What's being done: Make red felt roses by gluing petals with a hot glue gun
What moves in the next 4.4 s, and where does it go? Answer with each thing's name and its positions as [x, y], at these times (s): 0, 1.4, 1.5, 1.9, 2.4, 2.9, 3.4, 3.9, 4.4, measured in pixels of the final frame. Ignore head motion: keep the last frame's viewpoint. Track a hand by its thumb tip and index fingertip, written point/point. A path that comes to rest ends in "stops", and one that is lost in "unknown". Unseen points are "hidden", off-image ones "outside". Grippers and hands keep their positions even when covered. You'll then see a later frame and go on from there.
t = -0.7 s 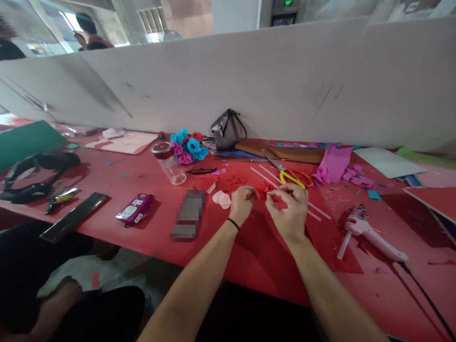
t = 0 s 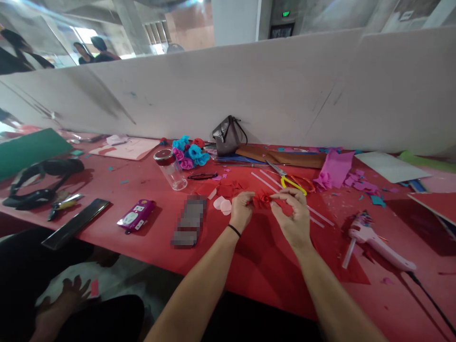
left hand: [251, 205]/[259, 205] [254, 207]/[263, 207] [254, 206]/[262, 206] [255, 205]/[260, 205] [263, 203]/[264, 204] [264, 201]/[263, 203] [262, 201]/[264, 203] stops

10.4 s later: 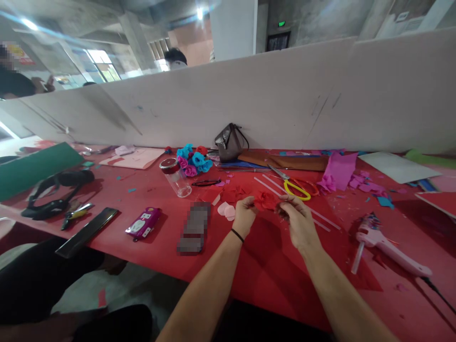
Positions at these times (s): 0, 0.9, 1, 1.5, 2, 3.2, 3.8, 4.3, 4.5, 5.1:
right hand: [280, 204]/[281, 200] [266, 213]/[263, 212] [265, 212]/[262, 211] [270, 210]/[267, 206] [278, 203]/[278, 206] [271, 207]/[273, 207] [274, 205]/[275, 207] [283, 200]/[277, 206] [282, 200]/[280, 205] [279, 202]/[279, 204]

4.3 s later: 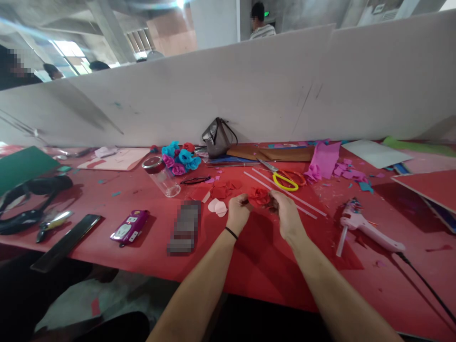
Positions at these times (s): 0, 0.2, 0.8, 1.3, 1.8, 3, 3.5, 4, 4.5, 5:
red felt rose: [260, 198] [261, 198] [259, 197] [260, 200] [258, 196] [248, 200] [248, 198] [243, 200] [249, 201] [252, 204]
left hand: [257, 203]/[258, 204] [258, 203]/[259, 204] [255, 203]/[257, 204] [255, 204]/[258, 206] [255, 204]/[258, 203] [244, 196]/[241, 203] [245, 198]/[243, 197] unknown
right hand: [271, 192]/[266, 199] [270, 193]/[268, 198] [267, 195]/[267, 197] [269, 195]/[268, 197] [266, 196]/[266, 196] [261, 203]/[257, 202] [263, 204]/[260, 203] [256, 208]/[253, 207] [253, 206]/[254, 208] [256, 208]/[259, 205]

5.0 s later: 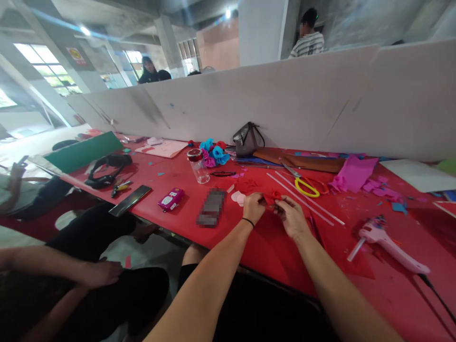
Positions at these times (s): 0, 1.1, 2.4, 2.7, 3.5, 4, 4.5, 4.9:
red felt rose: [271, 199] [272, 193] [268, 195] [267, 195] [264, 198] [263, 198] [265, 201] [261, 199]
right hand: [274, 200]/[277, 200] [281, 195]/[280, 190] [272, 199]/[272, 200] [279, 199]/[279, 200] [269, 201]/[269, 202] stops

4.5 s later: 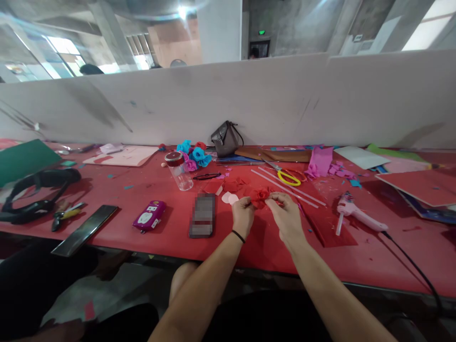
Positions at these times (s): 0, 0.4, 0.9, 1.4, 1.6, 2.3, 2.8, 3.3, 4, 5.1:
red felt rose: [260, 198] [257, 196] [259, 196] [260, 198] [261, 198] [257, 196] [258, 196] [255, 195] [250, 193] [256, 200]
right hand: [266, 199]/[266, 200] [268, 194]/[266, 197] [265, 197]/[267, 198] [268, 201]/[273, 196] [269, 200]/[274, 196] [265, 209]/[261, 210] [266, 210]/[263, 213] [270, 218]/[264, 218] [259, 209]/[256, 205] [263, 209]/[257, 208]

